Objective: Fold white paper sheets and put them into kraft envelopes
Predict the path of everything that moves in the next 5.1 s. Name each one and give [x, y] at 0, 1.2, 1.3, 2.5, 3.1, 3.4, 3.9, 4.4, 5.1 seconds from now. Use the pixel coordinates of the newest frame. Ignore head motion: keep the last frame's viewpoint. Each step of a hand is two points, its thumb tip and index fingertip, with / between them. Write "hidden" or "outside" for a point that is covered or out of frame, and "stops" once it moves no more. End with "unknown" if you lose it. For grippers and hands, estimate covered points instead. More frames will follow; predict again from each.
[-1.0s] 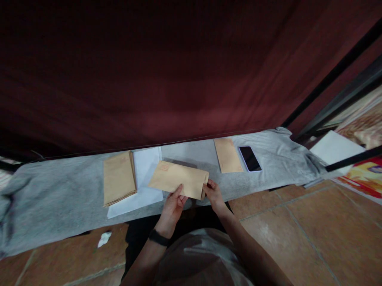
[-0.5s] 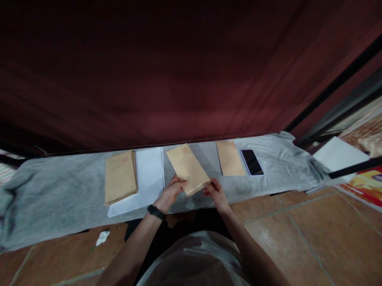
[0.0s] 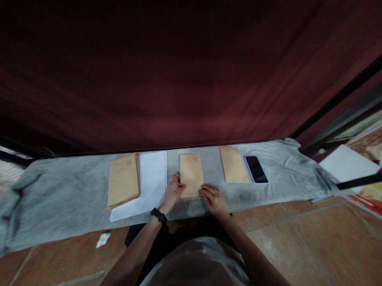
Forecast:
left hand: [185, 186]/[180, 177] [198, 206]/[198, 193] [197, 207]/[198, 194] [197, 187]/[199, 180] [201, 171]/[202, 163] [194, 189]/[198, 180] [188, 198]/[193, 193] stops
right hand: [204, 196]/[199, 192] [200, 193]/[194, 186] [198, 189]/[192, 182] [198, 206]/[195, 192] [199, 204]/[195, 191] [200, 202]/[196, 191] [201, 198]/[196, 192] [201, 195]/[196, 193] [194, 209]/[191, 197]

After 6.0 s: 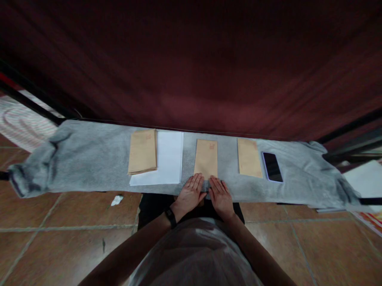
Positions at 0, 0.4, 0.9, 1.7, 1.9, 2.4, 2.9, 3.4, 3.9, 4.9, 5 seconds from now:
kraft envelope: [206, 159] [206, 159] [207, 159] [207, 158] [207, 158] [209, 157] [223, 153] [209, 161] [206, 160] stops
left hand: [205, 193]/[204, 179] [207, 195]/[205, 179] [205, 195]/[202, 178] [204, 191]/[202, 178] [200, 182]/[200, 173] [200, 177]/[202, 171] [208, 176]/[209, 172] [205, 176]/[206, 179] [197, 174]/[196, 176] unknown
right hand: [211, 191]/[209, 179] [207, 189]/[207, 178] [214, 189]/[214, 178] [213, 189]/[213, 178] [213, 188]/[212, 177] [210, 184]/[212, 173] [220, 172]/[215, 175] [210, 183]/[207, 181] [211, 190]/[208, 178] stops

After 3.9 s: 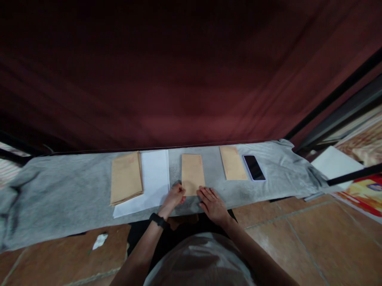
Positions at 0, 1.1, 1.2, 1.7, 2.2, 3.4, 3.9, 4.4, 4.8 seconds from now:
right hand: [201, 203]/[197, 192] [201, 202]/[196, 192] [202, 201]/[196, 192] [204, 200]/[198, 193] [194, 188]/[189, 180] [202, 207]/[198, 194] [203, 206]/[198, 194] [204, 203]/[199, 193] [203, 202]/[199, 193]

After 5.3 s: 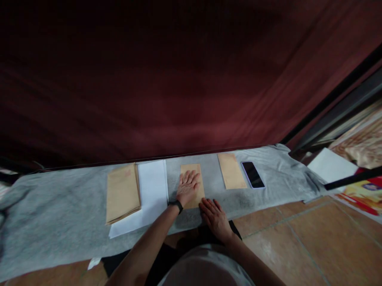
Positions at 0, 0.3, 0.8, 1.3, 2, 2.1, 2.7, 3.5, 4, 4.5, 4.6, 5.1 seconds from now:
kraft envelope: [192, 185] [192, 182] [192, 185] [191, 185] [192, 184] [192, 184] [193, 176] [193, 183] [192, 184] [191, 184] [192, 185] [195, 175]
left hand: [197, 184]/[199, 175] [195, 209]/[198, 197] [195, 223]/[196, 207] [196, 227]/[195, 207] [184, 216]/[191, 206] [183, 213]/[191, 206] [187, 202]/[190, 191] [202, 203]/[200, 205] [196, 205]/[193, 201] [194, 206]/[192, 200] [194, 207]/[192, 201] [201, 197]/[199, 191]
right hand: [205, 215]/[199, 205] [205, 215]/[200, 205] [208, 217]/[202, 206] [198, 223]/[195, 208] [205, 218]/[200, 206] [205, 216]/[199, 205] [204, 196]/[196, 188] [206, 193]/[205, 197] [212, 199]/[210, 194] [203, 216]/[204, 199] [206, 212]/[207, 196] [209, 194]/[204, 188]

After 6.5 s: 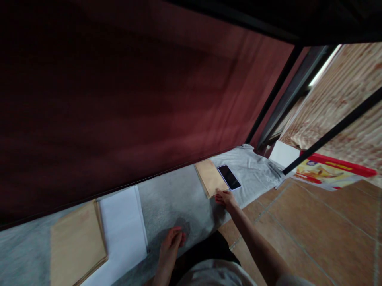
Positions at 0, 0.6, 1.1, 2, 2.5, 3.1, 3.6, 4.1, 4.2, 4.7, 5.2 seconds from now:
white paper sheet: [121, 235] [121, 235] [121, 235] [121, 235] [116, 234] [115, 232] [163, 221] [177, 209] [177, 206] [178, 204] [179, 203]
left hand: [183, 231]/[181, 231] [182, 234]/[182, 233] [170, 241]/[173, 238] [140, 257]/[144, 248] [127, 259]/[122, 274] [128, 254]/[125, 268] [193, 238]/[199, 232] [172, 243]/[175, 232] [171, 243]/[173, 230] [166, 234]/[163, 222] [171, 224]/[165, 211]
right hand: [215, 188]/[218, 195] [215, 190]/[215, 196] [214, 192]/[215, 199] [211, 205]/[210, 204] [211, 205]/[210, 204] [210, 205]/[209, 205] [189, 211]/[186, 210] [199, 205]/[197, 203] [198, 202]/[197, 200] [201, 204]/[199, 199] [200, 203]/[198, 194]

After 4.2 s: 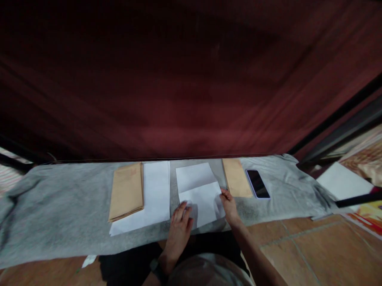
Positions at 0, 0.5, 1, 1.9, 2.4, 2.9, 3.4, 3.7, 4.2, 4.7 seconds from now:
white paper sheet: [199, 190] [201, 189] [202, 188] [202, 187] [200, 191] [201, 191] [200, 183] [201, 161] [198, 196] [198, 198]
left hand: [189, 219]/[192, 209] [186, 209]/[185, 198] [192, 203]/[190, 190] [196, 193]/[196, 180] [191, 175]/[190, 166] unknown
right hand: [220, 195]/[219, 192] [222, 197]/[221, 192] [221, 196]/[221, 186] [208, 188]/[209, 178] [204, 171]/[206, 165] [213, 173]/[216, 166] [215, 163]/[215, 167] [227, 154]/[226, 154] [220, 211]/[215, 199] [219, 225]/[212, 205]

